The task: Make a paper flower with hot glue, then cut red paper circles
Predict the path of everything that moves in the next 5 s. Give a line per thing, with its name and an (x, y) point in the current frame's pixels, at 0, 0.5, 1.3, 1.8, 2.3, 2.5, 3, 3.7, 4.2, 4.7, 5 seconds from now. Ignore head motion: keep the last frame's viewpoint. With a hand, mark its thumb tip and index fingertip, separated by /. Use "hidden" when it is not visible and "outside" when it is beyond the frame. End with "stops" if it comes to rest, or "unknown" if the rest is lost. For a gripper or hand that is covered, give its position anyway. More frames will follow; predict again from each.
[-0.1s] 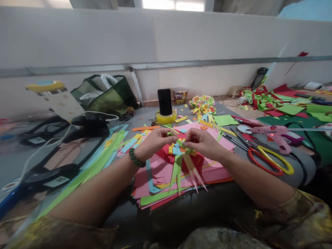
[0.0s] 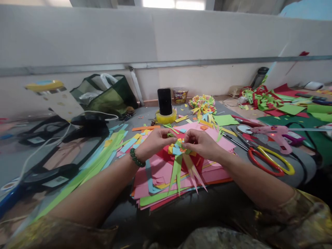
multicolored paper flower with ribbon tails: (179, 148) (180, 149) (180, 146) (178, 144) (178, 142) stops
folded green paper strip: (172, 135) (175, 140) (177, 139) (177, 138) (177, 137) (177, 137) hidden hidden hidden hidden hidden
left hand: (179, 140)/(176, 142) (181, 142)/(178, 146) (180, 142)/(178, 144) (178, 141)/(177, 144) (176, 139)/(177, 141) (177, 138)/(177, 140) (172, 137)/(173, 133) (172, 135)/(176, 134) (173, 134)/(177, 134) (173, 134)/(177, 133) (171, 136)/(176, 129)
right hand: (182, 146)/(186, 144) (187, 145)/(182, 149) (188, 144)/(181, 147) (185, 146)/(180, 153) (185, 146)/(179, 149) (184, 147)/(179, 149) (184, 146)/(179, 150) (188, 145)/(180, 144) (186, 146)/(180, 149) stops

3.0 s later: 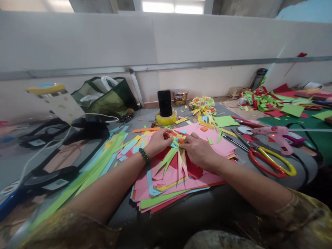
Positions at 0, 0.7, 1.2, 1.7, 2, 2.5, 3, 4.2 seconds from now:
left hand: (173, 139)/(174, 135) (173, 137)/(176, 135) (173, 136)/(178, 135) (173, 135)/(177, 135) (172, 137)/(176, 131) (169, 146)/(179, 145) (173, 154)/(172, 159) (170, 158)/(171, 162)
right hand: (184, 147)/(180, 151) (188, 147)/(180, 146) (186, 147)/(180, 151) (186, 149)/(180, 151) (186, 148)/(179, 150) (187, 148)/(180, 149) (186, 148)/(178, 147) (190, 146)/(179, 144)

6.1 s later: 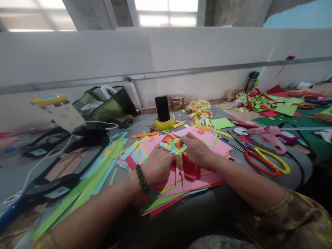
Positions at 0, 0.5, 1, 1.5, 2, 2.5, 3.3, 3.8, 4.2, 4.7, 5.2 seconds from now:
pink hot glue gun: (270, 134) (270, 134) (270, 134) (270, 134) (270, 134) (270, 134) (270, 132) (214, 138) (191, 143) stops
left hand: (169, 163)/(168, 166) (169, 162)/(169, 167) (170, 162)/(168, 166) (170, 162)/(169, 167) (169, 161)/(169, 167) (170, 159)/(170, 163) (184, 175)/(181, 169) (192, 187)/(181, 170) (193, 188)/(182, 165) (193, 188)/(181, 167) (194, 188)/(181, 169)
right hand: (186, 150)/(178, 149) (182, 137)/(184, 142) (185, 151)/(176, 153) (185, 150)/(176, 149) (179, 144)/(181, 144) (209, 141)/(215, 155) (259, 138)/(268, 142) (203, 146)/(210, 149) (186, 152)/(194, 155) (186, 152)/(196, 155) (187, 154)/(201, 157)

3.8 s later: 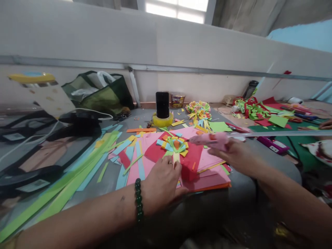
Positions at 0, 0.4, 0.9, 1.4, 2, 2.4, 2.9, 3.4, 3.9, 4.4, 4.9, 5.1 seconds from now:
pink hot glue gun: (215, 141) (190, 144) (189, 143) (190, 146) (285, 130) (270, 142) stops
left hand: (187, 188)/(176, 171) (188, 190)/(178, 165) (188, 190)/(177, 167) (189, 190)/(177, 169) (183, 184)/(177, 168) (180, 181)/(176, 167) (182, 178)/(176, 167) (181, 169)/(174, 169) (183, 143)/(176, 136) (171, 138)/(165, 142) (170, 143)/(162, 145) (169, 143)/(162, 146)
right hand: (203, 148)/(209, 152) (184, 153)/(191, 156) (184, 152)/(193, 156) (185, 154)/(199, 158) (260, 133)/(265, 141) (255, 144)/(270, 152) (252, 142)/(252, 145) (217, 142)/(213, 139) (190, 144)/(189, 134) (175, 146)/(174, 147) (176, 149)/(171, 150) (176, 149)/(172, 152)

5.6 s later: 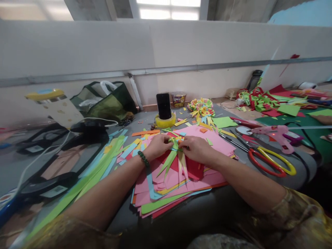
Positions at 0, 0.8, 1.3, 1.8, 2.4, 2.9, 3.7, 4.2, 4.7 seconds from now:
left hand: (172, 144)/(166, 147) (166, 142)/(166, 135) (170, 163)/(170, 165) (168, 165)/(171, 164) (167, 166)/(169, 164) (166, 152)/(174, 147) (123, 115)/(122, 115) unknown
right hand: (184, 148)/(178, 149) (184, 150)/(179, 153) (185, 150)/(179, 153) (181, 151)/(179, 154) (182, 148)/(177, 150) (185, 128)/(188, 132) (209, 109)/(205, 117) (226, 99)/(220, 118) (218, 100)/(217, 111)

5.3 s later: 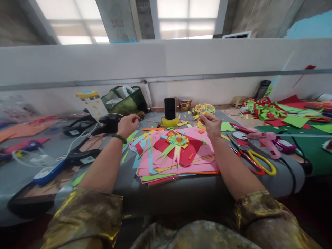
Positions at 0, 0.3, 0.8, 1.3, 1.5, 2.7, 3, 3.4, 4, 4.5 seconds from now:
left hand: (137, 122)/(139, 121) (136, 122)/(140, 122) (137, 123)/(140, 123) (140, 131)/(141, 130) (140, 142)/(142, 140) (143, 128)/(141, 130) (141, 126)/(140, 128) (141, 126)/(140, 129) (134, 151)/(139, 149) (138, 141)/(135, 142)
right hand: (198, 113)/(201, 116) (199, 112)/(203, 117) (201, 110)/(201, 117) (197, 113)/(202, 121) (209, 107)/(208, 122) (208, 106)/(208, 121) (209, 108)/(210, 117) (201, 110)/(203, 119) (196, 111)/(197, 125) (195, 112)/(196, 126)

